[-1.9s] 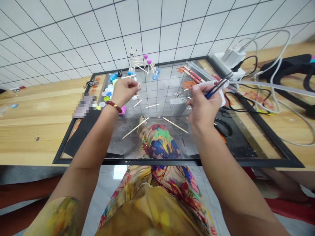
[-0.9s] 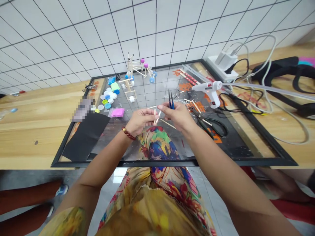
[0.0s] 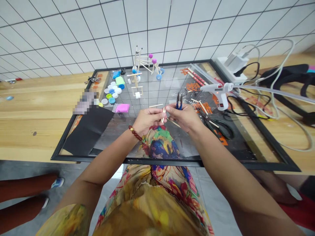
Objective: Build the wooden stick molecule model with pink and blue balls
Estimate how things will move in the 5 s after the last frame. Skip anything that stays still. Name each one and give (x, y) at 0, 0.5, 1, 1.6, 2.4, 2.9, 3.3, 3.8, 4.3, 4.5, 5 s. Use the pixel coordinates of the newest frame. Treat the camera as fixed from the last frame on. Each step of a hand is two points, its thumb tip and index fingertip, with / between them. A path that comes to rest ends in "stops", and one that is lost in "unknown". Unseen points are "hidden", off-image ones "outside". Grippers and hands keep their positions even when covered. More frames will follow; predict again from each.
blue thread snips: (179, 102) (180, 103) (170, 102) (167, 108) (167, 104) (172, 104) (166, 103) (169, 110) (167, 110) (167, 110) (176, 102)
short wooden stick: (162, 115) (164, 116) (157, 106) (156, 106) (158, 108) (161, 114) (157, 106) (157, 108) (156, 107) stops
short wooden stick: (164, 116) (166, 116) (159, 106) (158, 107) (159, 108) (163, 116) (159, 107) stops
left hand: (170, 114)/(166, 113) (172, 115)/(169, 117) (163, 109)/(161, 109) (161, 108)/(160, 110) (161, 110)/(162, 110) (168, 113)/(166, 116) (161, 108)/(163, 106) (159, 109)/(161, 109) (157, 111)/(162, 113) (158, 110)/(162, 111) (159, 106)/(162, 106)
right hand: (165, 107)/(167, 109) (164, 108)/(166, 108) (168, 107)/(167, 106) (165, 111)/(166, 108) (169, 107)/(169, 114) (163, 109)/(165, 110) (166, 106)/(166, 110) (163, 111)/(165, 113) (163, 112)/(169, 117) (163, 110)/(168, 118) (168, 103)/(171, 109)

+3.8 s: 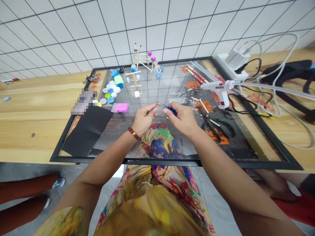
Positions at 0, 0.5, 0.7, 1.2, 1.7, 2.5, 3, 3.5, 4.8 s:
blue thread snips: (169, 109) (166, 109) (167, 109) (175, 101) (167, 108) (162, 109) (162, 109) (173, 104) (173, 105)
short wooden stick: (157, 107) (156, 106) (155, 106) (155, 105) (155, 105) hidden hidden (156, 104) (162, 117)
short wooden stick: (158, 107) (157, 107) (158, 107) (157, 106) (157, 106) (157, 106) (158, 107) (158, 106) (163, 117)
left hand: (159, 108)/(161, 108) (157, 110)/(161, 112) (158, 109)/(162, 110) (159, 105)/(161, 105) (156, 102)/(160, 107) (159, 106)/(161, 112) (159, 106)/(161, 112) (159, 104)/(161, 106) (169, 115)/(168, 119)
right hand: (163, 110)/(165, 112) (163, 112)/(168, 117) (162, 109)/(168, 118) (168, 102)/(171, 108) (162, 110)/(164, 113) (160, 113)/(167, 118) (161, 109)/(167, 119) (161, 108)/(166, 108) (161, 109)/(164, 110)

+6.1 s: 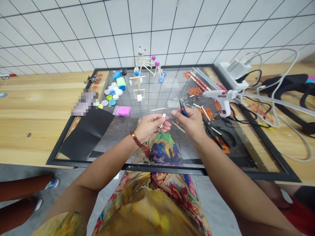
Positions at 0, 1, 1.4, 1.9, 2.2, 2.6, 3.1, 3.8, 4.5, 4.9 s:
blue thread snips: (183, 109) (186, 110) (176, 123) (195, 103) (179, 108) (179, 114) (175, 117) (178, 113) (173, 129) (178, 111)
short wooden stick: (162, 119) (144, 111) (159, 120) (145, 112) (157, 111) (163, 125) (158, 117) (162, 120) (158, 115) (162, 120)
short wooden stick: (164, 119) (145, 111) (160, 120) (147, 112) (158, 112) (164, 125) (159, 117) (164, 119) (161, 115) (165, 120)
left hand: (170, 117)/(168, 119) (163, 111)/(156, 114) (174, 121)/(163, 127) (163, 111)/(155, 115) (163, 109)/(165, 115) (173, 122)/(170, 125) (165, 114)/(165, 116) (172, 119)/(169, 121) (163, 115)/(164, 114) (170, 119)/(169, 122)
right hand: (172, 111)/(173, 116) (204, 94)/(172, 108) (194, 104)/(159, 120) (223, 87)/(180, 97) (173, 111)/(168, 110) (166, 118)/(167, 118) (162, 125)/(164, 108) (165, 117)/(165, 114) (166, 126)/(160, 121) (166, 115)/(165, 113)

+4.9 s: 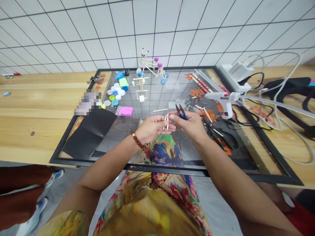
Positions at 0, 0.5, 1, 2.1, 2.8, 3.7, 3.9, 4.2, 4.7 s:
blue thread snips: (181, 113) (181, 111) (181, 112) (179, 121) (182, 113) (174, 118) (174, 119) stops
short wooden stick: (168, 121) (167, 123) (167, 124) (163, 117) (170, 123) (165, 116) stops
left hand: (173, 121)/(171, 123) (173, 122)/(172, 124) (173, 123)/(172, 125) (167, 118)/(167, 119) (177, 124)/(174, 127) (166, 117)/(167, 119) (165, 118)/(168, 120) stops
right hand: (169, 116)/(168, 114) (167, 119)/(168, 116) (168, 117)/(168, 117) (166, 126)/(169, 108) (167, 118)/(170, 119) (169, 120)/(171, 121) (169, 120)/(172, 124) stops

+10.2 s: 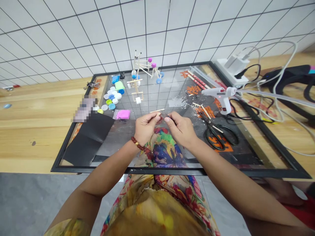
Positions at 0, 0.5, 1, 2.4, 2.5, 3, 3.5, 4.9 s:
right hand: (165, 118)/(166, 122) (164, 120)/(166, 126) (164, 121)/(166, 125) (163, 122)/(163, 124) (163, 122)/(164, 125) (164, 119)/(165, 128) (164, 121)/(166, 128) (166, 118)/(168, 129)

